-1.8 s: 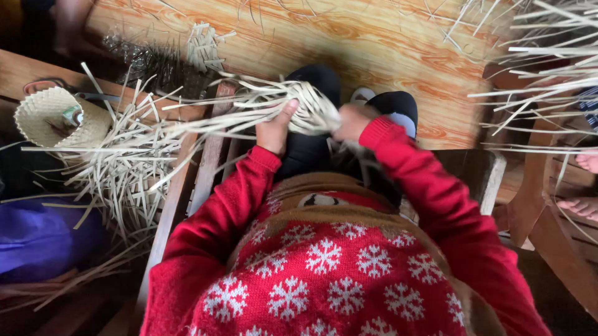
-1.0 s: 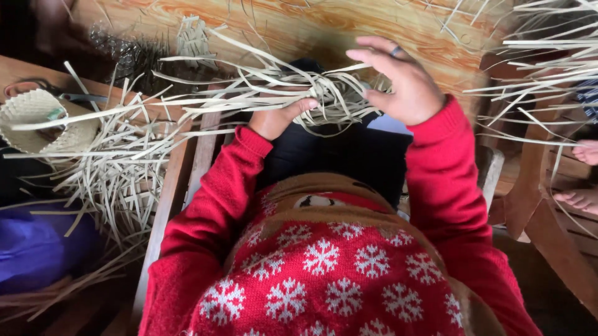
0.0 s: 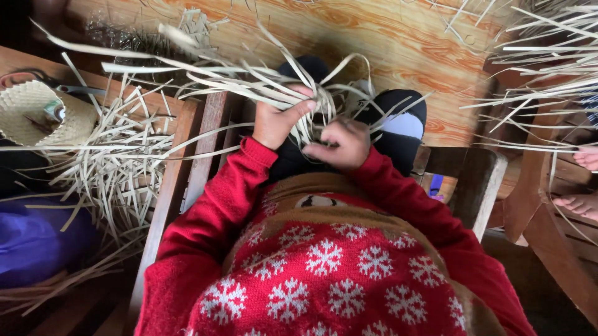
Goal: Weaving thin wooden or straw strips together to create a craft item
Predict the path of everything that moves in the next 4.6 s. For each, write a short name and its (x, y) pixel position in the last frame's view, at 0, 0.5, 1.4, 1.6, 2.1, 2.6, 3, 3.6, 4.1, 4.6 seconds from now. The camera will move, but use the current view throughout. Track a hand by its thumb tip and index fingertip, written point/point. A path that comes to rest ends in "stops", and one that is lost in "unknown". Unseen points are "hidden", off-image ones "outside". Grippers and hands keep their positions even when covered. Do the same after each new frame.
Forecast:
partly woven straw piece: (310, 105) (318, 104) (313, 104) (315, 104) (322, 106) (330, 101) (333, 108) (338, 124) stops
left hand: (318, 105)/(312, 93) (306, 97)/(302, 87) (294, 96)/(314, 93) (301, 97)/(320, 94) (319, 103)/(320, 95) (327, 107)/(325, 98) (329, 118)/(332, 107) (336, 129)/(337, 111) (331, 124)/(329, 106) (123, 132)/(129, 132)
right hand: (304, 145)/(325, 140) (335, 130)/(341, 118) (303, 125)/(314, 123) (302, 129)/(319, 128) (306, 134)/(313, 124) (360, 87)/(352, 73) (390, 47)/(372, 41) (419, 84)/(417, 82) (429, 122)/(416, 97) (353, 141)/(375, 99)

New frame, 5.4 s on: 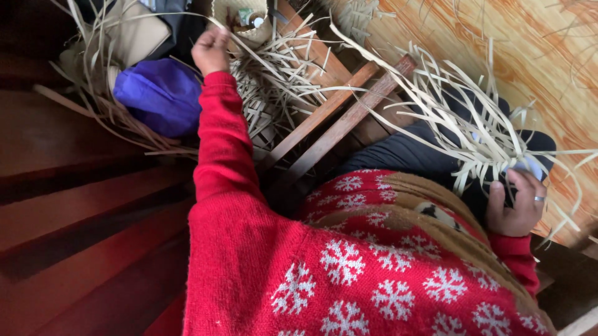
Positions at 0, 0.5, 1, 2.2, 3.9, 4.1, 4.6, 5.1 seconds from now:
long straw strip: (238, 41) (195, 57) hidden hidden outside (314, 24) (384, 125) (420, 162)
left hand: (227, 27)/(226, 28) (182, 34)/(185, 26) (223, 130)/(223, 127) (247, 130)/(241, 126) outside/(145, 7) (290, 59)/(290, 64) (330, 92)/(358, 82) (254, 71)/(240, 80)
right hand: (499, 181)/(511, 171) (497, 177)/(503, 171) (494, 177)/(502, 172) (504, 183)/(502, 178) (492, 177)/(502, 172) (519, 183)/(537, 176) (477, 175)/(472, 168) (463, 176)/(460, 171)

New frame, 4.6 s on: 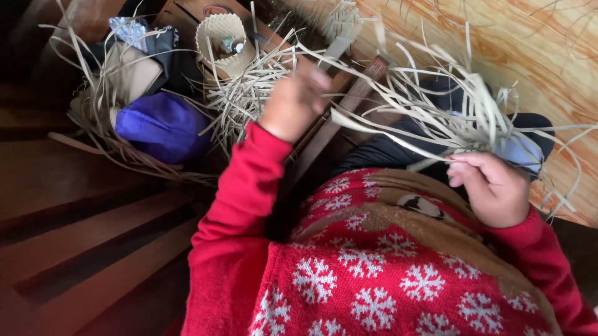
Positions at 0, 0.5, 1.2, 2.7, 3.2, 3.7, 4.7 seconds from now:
long straw strip: (360, 126) (403, 157) (396, 160) outside hidden hidden (545, 175)
long straw strip: hidden hidden hidden (508, 50) (435, 27) (21, 88) hidden
left hand: (305, 102)/(328, 89) (240, 92)/(228, 102) (266, 112)/(262, 106) (397, 105)/(405, 93) (328, 88)/(325, 86) (147, 47)/(148, 43) (446, 145)/(454, 143)
right hand: (458, 162)/(453, 156) (446, 165)/(443, 161) (444, 177)/(442, 170) outside unknown

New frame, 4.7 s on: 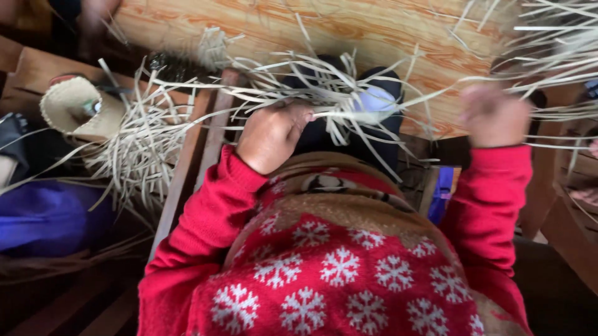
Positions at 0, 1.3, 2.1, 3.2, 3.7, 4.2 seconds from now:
long straw strip: (392, 110) (332, 114) (305, 107) (319, 75) (353, 51) (358, 141)
left hand: (305, 118)/(312, 114) (313, 108)/(312, 106) (282, 38)/(295, 48) (201, 71)/(160, 22) (353, 159)/(359, 160) (330, 155)/(331, 154)
right hand: (475, 100)/(465, 97) (380, 136)/(372, 133) (365, 171)/(363, 170) (400, 148)/(386, 146) (363, 146)/(356, 147) (381, 133)/(369, 126)

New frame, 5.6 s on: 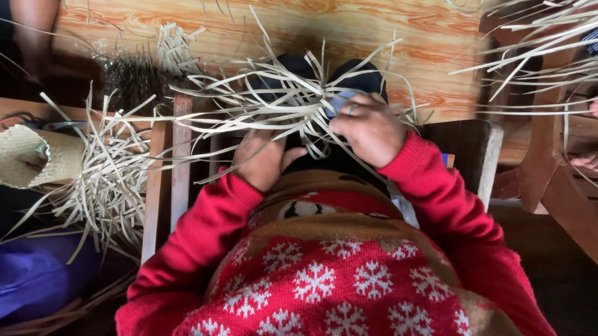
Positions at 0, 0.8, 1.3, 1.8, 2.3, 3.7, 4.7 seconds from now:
partly woven straw piece: (316, 110) (311, 115) (315, 119) (312, 120) (314, 121) (315, 119) (313, 125)
left hand: (304, 151)/(287, 129) (318, 121)/(316, 109) (326, 121)/(320, 113) (316, 118)/(311, 112) (305, 144)/(301, 122) (311, 123)/(311, 112) (314, 127)/(310, 119)
right hand: (331, 127)/(335, 132) (310, 142)/(313, 142) (318, 105)/(317, 104) (321, 114)/(327, 111) (321, 111)/(324, 106) (333, 102)/(331, 99) (304, 107)/(307, 109)

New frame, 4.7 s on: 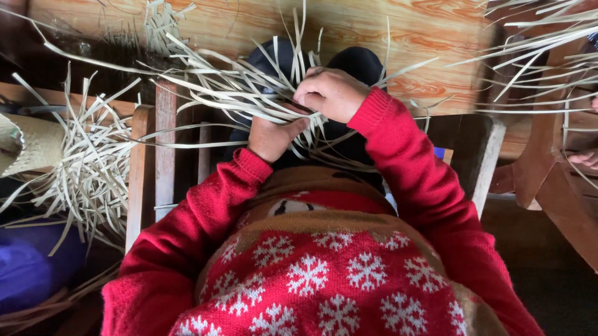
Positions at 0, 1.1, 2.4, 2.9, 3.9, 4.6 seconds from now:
left hand: (310, 121)/(305, 113) (308, 122)/(307, 112) (298, 115)/(300, 115) (312, 126)/(315, 117) (310, 125)/(312, 117) (306, 122)/(308, 116)
right hand: (299, 99)/(302, 102) (302, 105)/(307, 101) (315, 118)/(324, 115) (319, 119)/(326, 113) (304, 105)/(317, 102) (298, 111)/(298, 110)

